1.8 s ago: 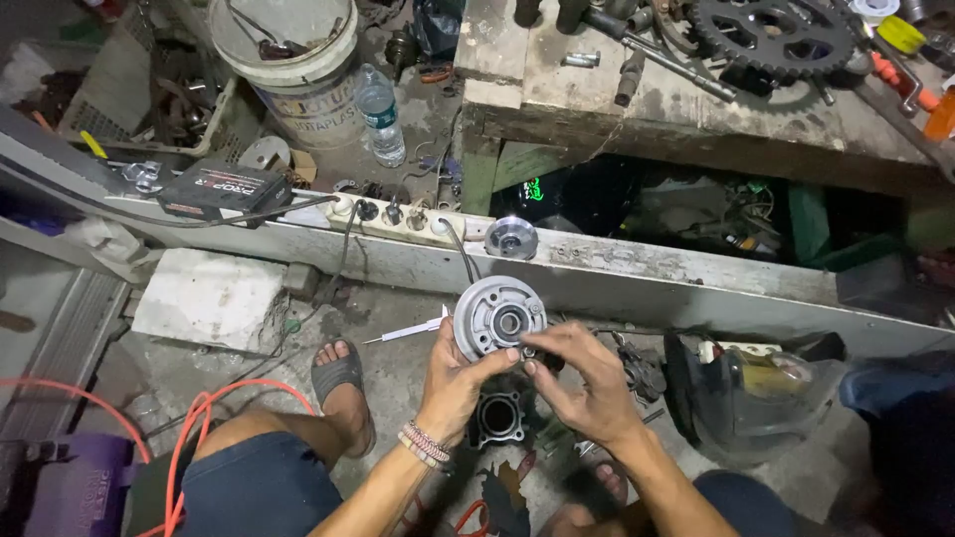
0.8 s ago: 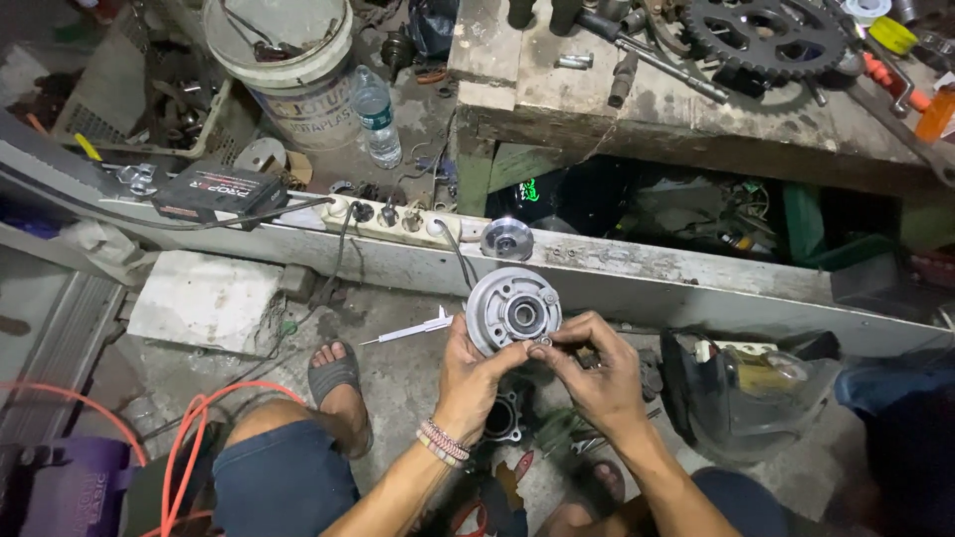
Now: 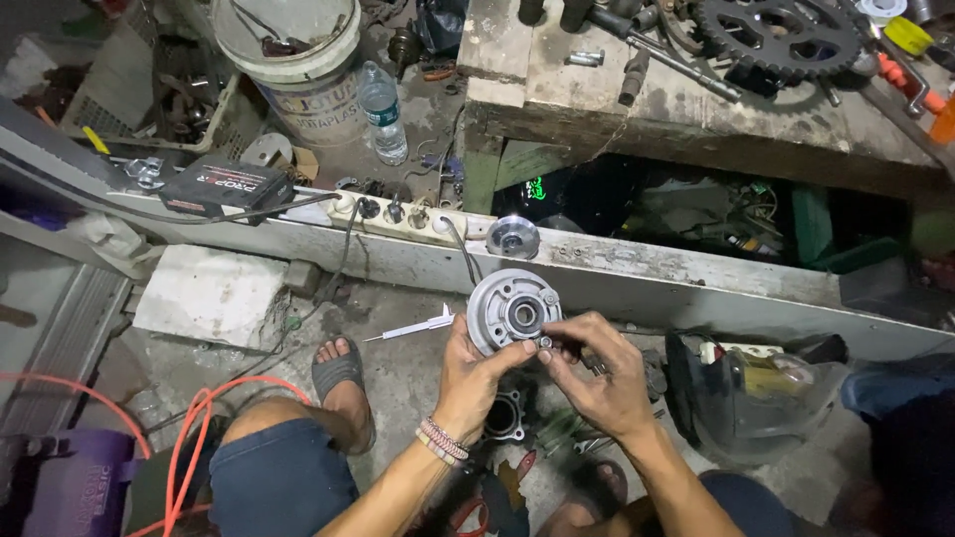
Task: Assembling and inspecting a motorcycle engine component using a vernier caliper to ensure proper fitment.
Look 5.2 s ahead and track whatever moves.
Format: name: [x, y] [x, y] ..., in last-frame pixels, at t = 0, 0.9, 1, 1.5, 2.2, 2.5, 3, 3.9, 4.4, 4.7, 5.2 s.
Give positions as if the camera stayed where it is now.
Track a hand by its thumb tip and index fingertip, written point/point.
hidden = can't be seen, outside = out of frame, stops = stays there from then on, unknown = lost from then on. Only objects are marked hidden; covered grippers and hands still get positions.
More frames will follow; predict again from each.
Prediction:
round silver sprocket hub: [513, 313] [518, 318] [519, 318] [518, 316] [522, 316] [518, 316] [531, 324] [529, 342] [509, 312] stops
left hand: [531, 347]/[497, 310] [535, 348]/[498, 317] [535, 348]/[498, 319] [531, 346]/[496, 317] [539, 349]/[501, 308] [537, 347]/[500, 307] [520, 321]/[517, 328] [517, 310]/[516, 326] [469, 291]/[489, 290] [466, 291]/[483, 289] [485, 298]/[488, 300]
right hand: [542, 355]/[545, 329] [541, 349]/[550, 343] [541, 349]/[556, 344] [538, 351]/[553, 343] [588, 311]/[580, 305] [589, 306]/[570, 297] [579, 320]/[576, 294] [606, 268]/[608, 264] [639, 265]/[644, 259] [647, 268]/[649, 262] [646, 269]/[652, 264]

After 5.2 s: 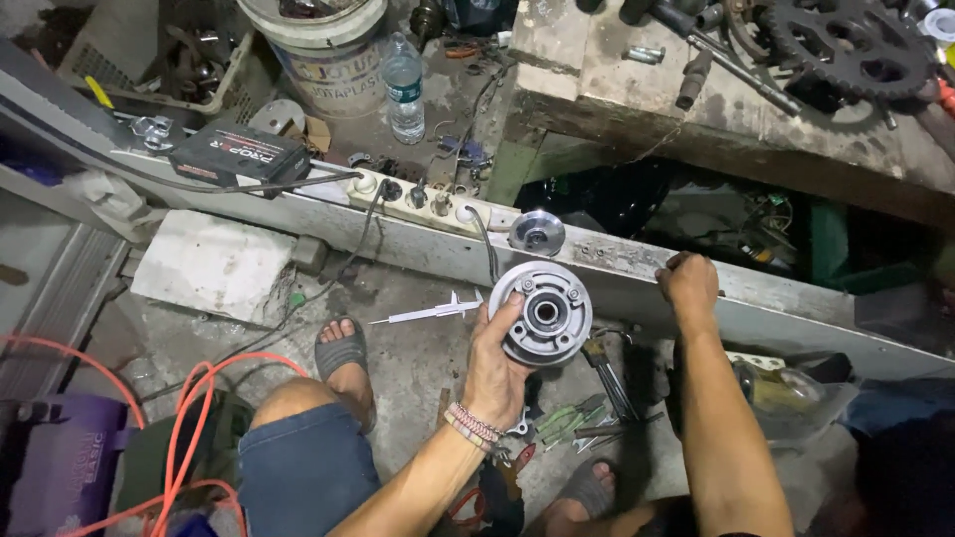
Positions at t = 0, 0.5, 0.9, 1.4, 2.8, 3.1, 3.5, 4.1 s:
left hand: [521, 297]/[521, 298] [511, 291]/[509, 293] [509, 292]/[508, 290] [514, 297]/[508, 297] [535, 337]/[538, 291] [536, 344]/[538, 296] stops
right hand: [662, 273]/[668, 268] [673, 270]/[675, 274] [672, 272]/[677, 276] [677, 260]/[676, 255] [595, 339]/[606, 347] [598, 336]/[605, 336] [599, 345]/[601, 326] [601, 347]/[604, 331]

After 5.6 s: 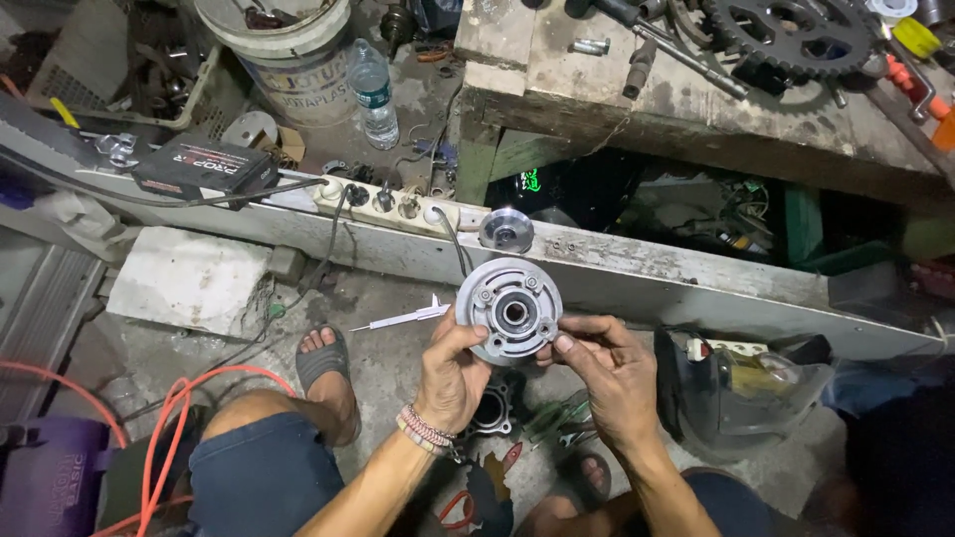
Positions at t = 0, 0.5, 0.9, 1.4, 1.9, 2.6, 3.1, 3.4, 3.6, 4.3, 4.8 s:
round silver sprocket hub: [509, 309] [502, 300] [485, 286] [480, 284] [489, 290] [502, 298] [509, 301] [505, 303] [508, 304] [511, 304] [514, 310]
left hand: [485, 330]/[495, 293] [483, 318]/[489, 279] [455, 301]/[468, 269] [447, 299]/[456, 273] [481, 306]/[479, 267] [495, 325]/[489, 283] [501, 327]/[496, 282] [496, 328]/[492, 284] [501, 328]/[495, 286] [514, 332]/[497, 278] [513, 339]/[485, 257]
right hand: [558, 343]/[561, 328] [608, 265]/[613, 260] [569, 62]/[573, 40] [600, 80]/[575, 67] [619, 237]/[597, 250] [557, 314]/[541, 321] [555, 316]/[546, 307] [543, 322]/[540, 311] [541, 322]/[540, 310] [542, 326]/[551, 310] [535, 330]/[545, 315]

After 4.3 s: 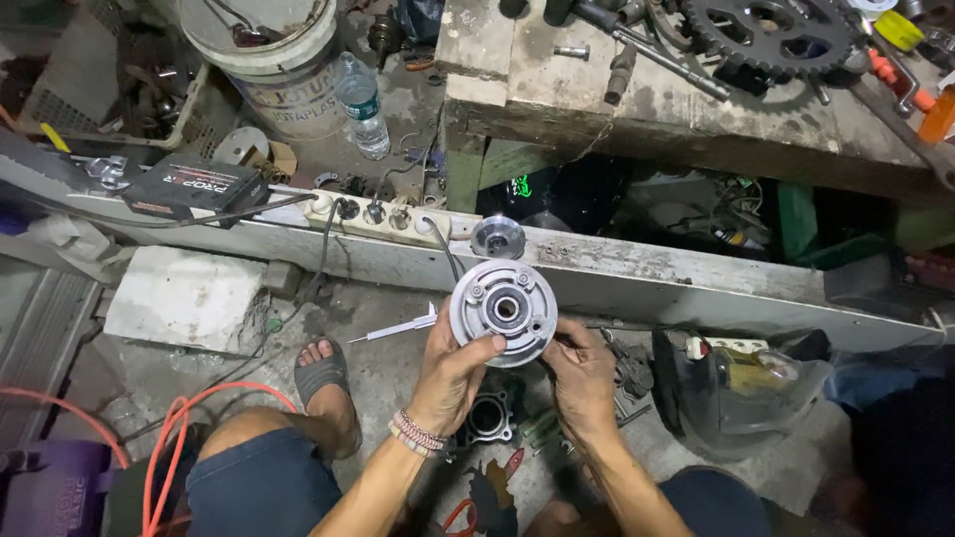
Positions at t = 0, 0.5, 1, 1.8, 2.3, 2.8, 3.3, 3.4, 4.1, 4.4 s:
left hand: [505, 341]/[487, 287] [505, 347]/[475, 266] [515, 350]/[482, 279] [511, 342]/[481, 280] [516, 345]/[484, 280] [502, 337]/[477, 280] [499, 334]/[478, 282] stops
right hand: [535, 332]/[544, 316] [528, 336]/[539, 321] [526, 345]/[532, 326] [533, 346]/[542, 326] [534, 346]/[532, 332] stops

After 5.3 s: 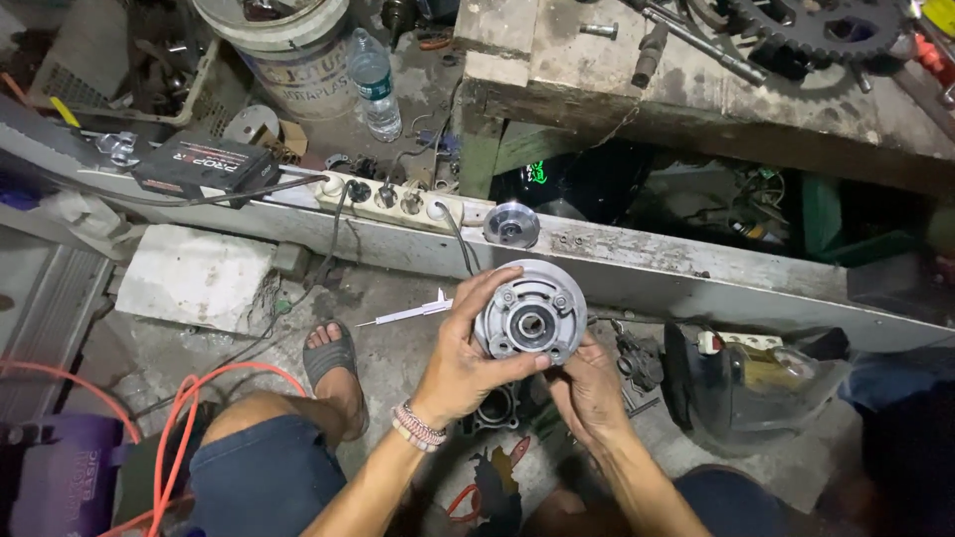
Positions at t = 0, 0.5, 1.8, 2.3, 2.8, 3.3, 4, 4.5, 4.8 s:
round silver sprocket hub: [531, 313] [520, 318] [508, 312] [511, 308] [514, 311] stops
left hand: [543, 366]/[519, 275] [535, 373]/[482, 254] [518, 357]/[471, 251] [520, 351]/[471, 246] [531, 352]/[489, 266] [538, 352]/[480, 248] [528, 352]/[504, 273] [530, 352]/[470, 250] [531, 353]/[490, 276]
right hand: [541, 348]/[546, 317] [526, 357]/[530, 323] [538, 345]/[537, 325] [558, 350]/[550, 327] [560, 335]/[555, 326] [556, 328]/[574, 300] [556, 338]/[573, 292] stops

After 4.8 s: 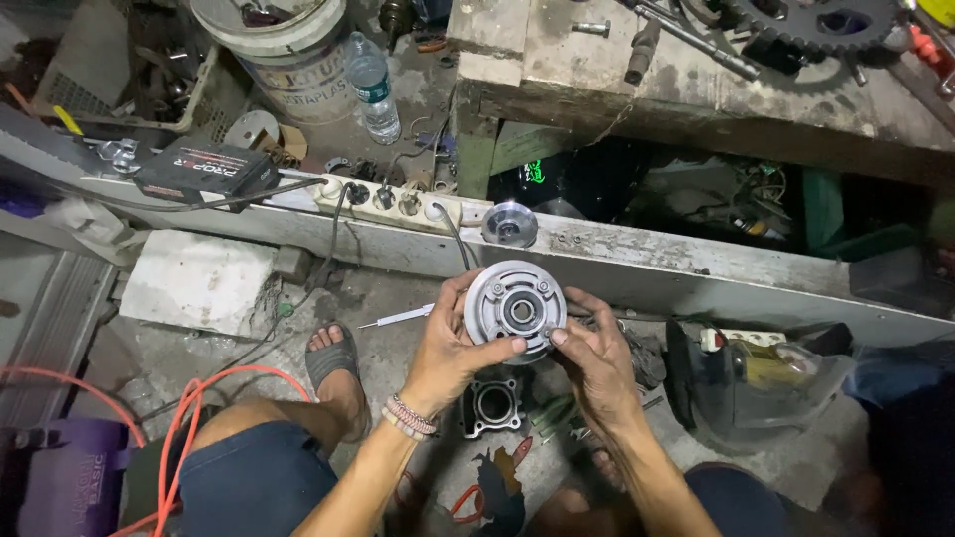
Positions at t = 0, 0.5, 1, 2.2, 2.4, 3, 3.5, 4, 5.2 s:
left hand: [527, 350]/[485, 274] [523, 351]/[493, 298] [527, 347]/[492, 297] [515, 330]/[486, 286] [515, 331]/[489, 288] [518, 338]/[489, 290] [525, 353]/[494, 294] [520, 352]/[493, 293] [495, 341]/[504, 289]
right hand: [552, 336]/[570, 286] [560, 330]/[576, 282] [557, 330]/[557, 298] [562, 304]/[546, 289] [549, 320]/[549, 288] [558, 323]/[561, 293] [562, 321]/[563, 286] [563, 329]/[565, 288] [548, 340]/[569, 291]

